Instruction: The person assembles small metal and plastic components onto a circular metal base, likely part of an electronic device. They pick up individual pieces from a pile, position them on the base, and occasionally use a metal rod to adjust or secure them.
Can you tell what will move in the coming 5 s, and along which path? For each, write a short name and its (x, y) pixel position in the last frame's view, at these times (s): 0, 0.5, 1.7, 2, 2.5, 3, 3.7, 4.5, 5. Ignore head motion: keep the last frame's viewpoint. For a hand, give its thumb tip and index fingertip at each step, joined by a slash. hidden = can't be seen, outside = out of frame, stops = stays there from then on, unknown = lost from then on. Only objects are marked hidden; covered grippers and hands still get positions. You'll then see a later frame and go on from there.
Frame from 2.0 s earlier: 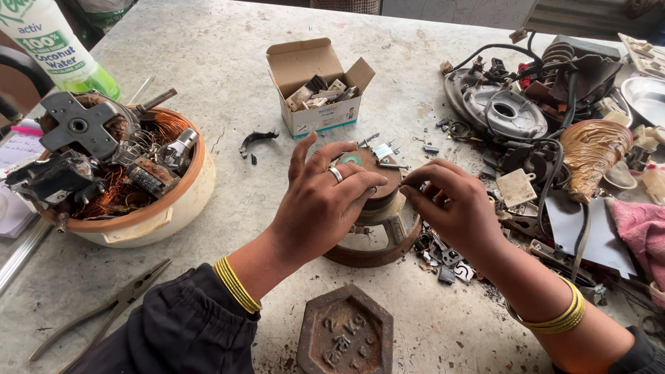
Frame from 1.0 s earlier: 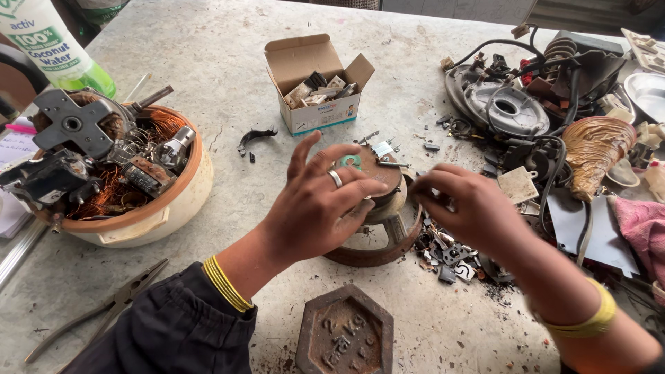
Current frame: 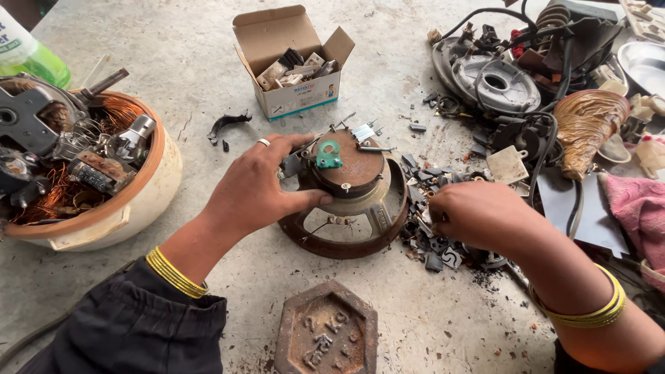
rusty round speaker frame with magnet: (343, 195) (340, 194) (327, 191) (327, 191) (331, 202) stops
left hand: (328, 203)/(308, 138) (281, 140)/(296, 135) (270, 175)/(275, 159) (266, 178)/(270, 166) (279, 167)/(276, 155) (279, 176)/(289, 150) stops
right hand: (441, 225)/(447, 220) (423, 182)/(422, 167) (457, 222)/(432, 198) (449, 203)/(449, 190) (434, 223)/(440, 213) (439, 214)/(449, 208) (436, 219)/(439, 206) (442, 179)/(444, 172) (457, 204)/(440, 177)

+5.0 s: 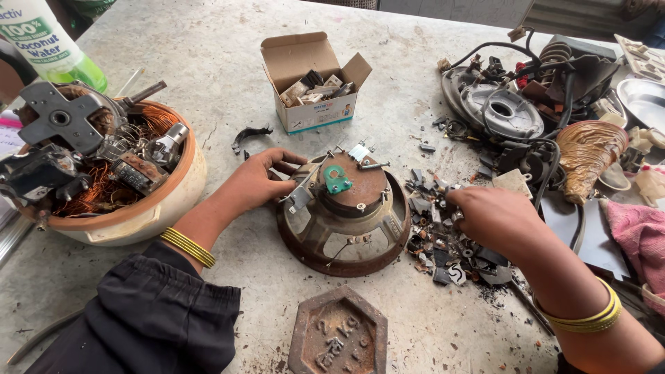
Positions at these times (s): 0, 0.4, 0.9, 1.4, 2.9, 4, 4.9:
right hand: (463, 223)/(447, 196) (460, 218)/(457, 204) (419, 195)/(417, 167) (430, 228)/(421, 202) (420, 200)/(411, 195) (415, 183)/(407, 175) (425, 183)/(418, 170)

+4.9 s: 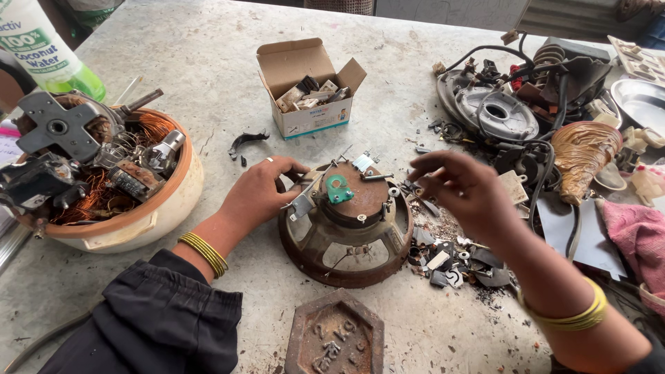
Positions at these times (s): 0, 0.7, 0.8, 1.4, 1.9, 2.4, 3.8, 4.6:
right hand: (421, 186)/(414, 173) (452, 204)/(450, 190) (453, 204)/(447, 187) (423, 206)/(423, 199) (435, 189)/(434, 185) (382, 198)/(382, 185) (444, 207)/(441, 194) (418, 200)/(414, 192)

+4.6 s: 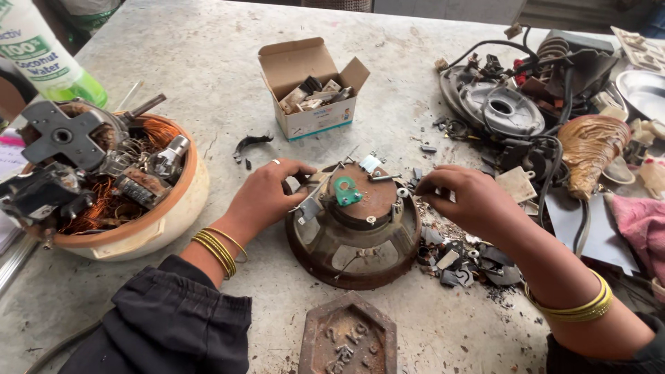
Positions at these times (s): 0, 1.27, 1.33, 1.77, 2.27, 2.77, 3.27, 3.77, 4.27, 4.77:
rusty round speaker frame with magnet: (353, 225) (351, 218) (349, 209) (314, 154) (349, 199) (348, 224) (342, 227) (330, 223) (330, 229) (327, 229)
white plastic piece with black swirl: (464, 277) (464, 277) (464, 277) (464, 277) (464, 277) (464, 277) (464, 277) (464, 277) (464, 277) (460, 306)
left hand: (308, 191)/(312, 171) (306, 177)/(305, 171) (303, 184)/(300, 174) (284, 169)/(292, 151) (302, 177)/(303, 159) (306, 183)/(304, 175) (299, 184)/(299, 171) (289, 185)/(285, 172) stops
right hand: (425, 199)/(420, 190) (415, 238)/(403, 225) (412, 227)/(400, 215) (405, 158)/(395, 149) (465, 142)/(461, 134) (399, 194)/(386, 177) (453, 254)/(445, 231) (429, 233)/(415, 215) (514, 302)/(493, 296) (485, 335)/(463, 320)

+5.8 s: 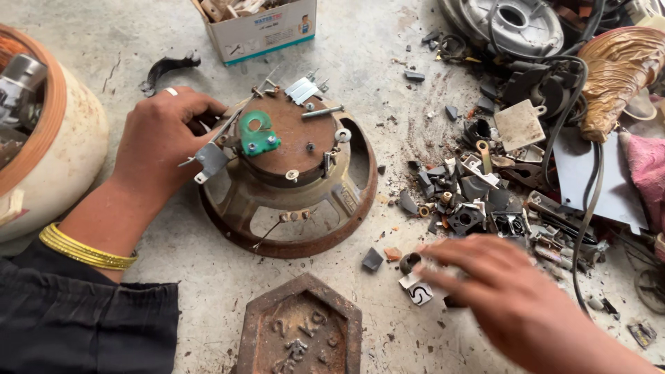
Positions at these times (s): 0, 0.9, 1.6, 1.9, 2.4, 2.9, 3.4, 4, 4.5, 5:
rusty round speaker frame with magnet: (286, 179) (287, 175) (286, 173) (288, 174) (288, 174) (288, 174) (286, 177) (286, 177) (311, 189) (332, 192)
black square plastic switch housing: (507, 222) (507, 222) (507, 222) (507, 222) (461, 252) (391, 300) stops
flat yellowish-grey pointed shard: hidden hidden hidden hidden hidden hidden (508, 218) (420, 327) stops
left hand: (232, 125)/(223, 112) (236, 125)/(226, 115) (233, 123)/(225, 113) (234, 123)/(224, 111) (234, 125)/(226, 113) (235, 124)/(225, 111) (228, 127)/(223, 113) (228, 126)/(225, 112) (255, 137)/(251, 124) (279, 142)/(277, 128)
right hand: (472, 277)/(422, 256) (483, 250)/(474, 217) (502, 239)/(481, 211) (461, 278)/(444, 248) (490, 251)/(467, 230) (499, 259)/(473, 230) (514, 238)/(506, 208) (479, 232)/(466, 210) (485, 221)/(482, 212) (443, 176)/(433, 156)

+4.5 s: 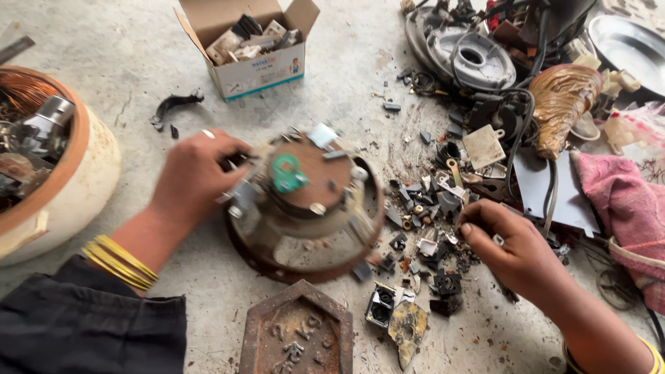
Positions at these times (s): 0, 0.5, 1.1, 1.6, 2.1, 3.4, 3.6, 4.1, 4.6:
rusty round speaker frame with magnet: (303, 210) (323, 212) (323, 211) (321, 215) (306, 213) (292, 205) (301, 211) (287, 210) (290, 209)
dark metal rod: (506, 289) (506, 289) (506, 289) (506, 289) (518, 237) hidden hidden hidden hidden
left hand: (250, 164)/(247, 152) (273, 167)/(271, 155) (273, 167)/(271, 156) (271, 167)/(269, 155) (257, 162)/(259, 146) (237, 165)/(247, 148) (240, 169)/(257, 151) (241, 155)/(253, 137) (244, 156)/(252, 138)
right hand: (464, 234)/(462, 226) (421, 192)/(411, 175) (390, 235)/(373, 220) (470, 242)/(461, 226) (506, 246)/(515, 242) outside outside (492, 206)/(486, 188) (472, 223)/(481, 214)

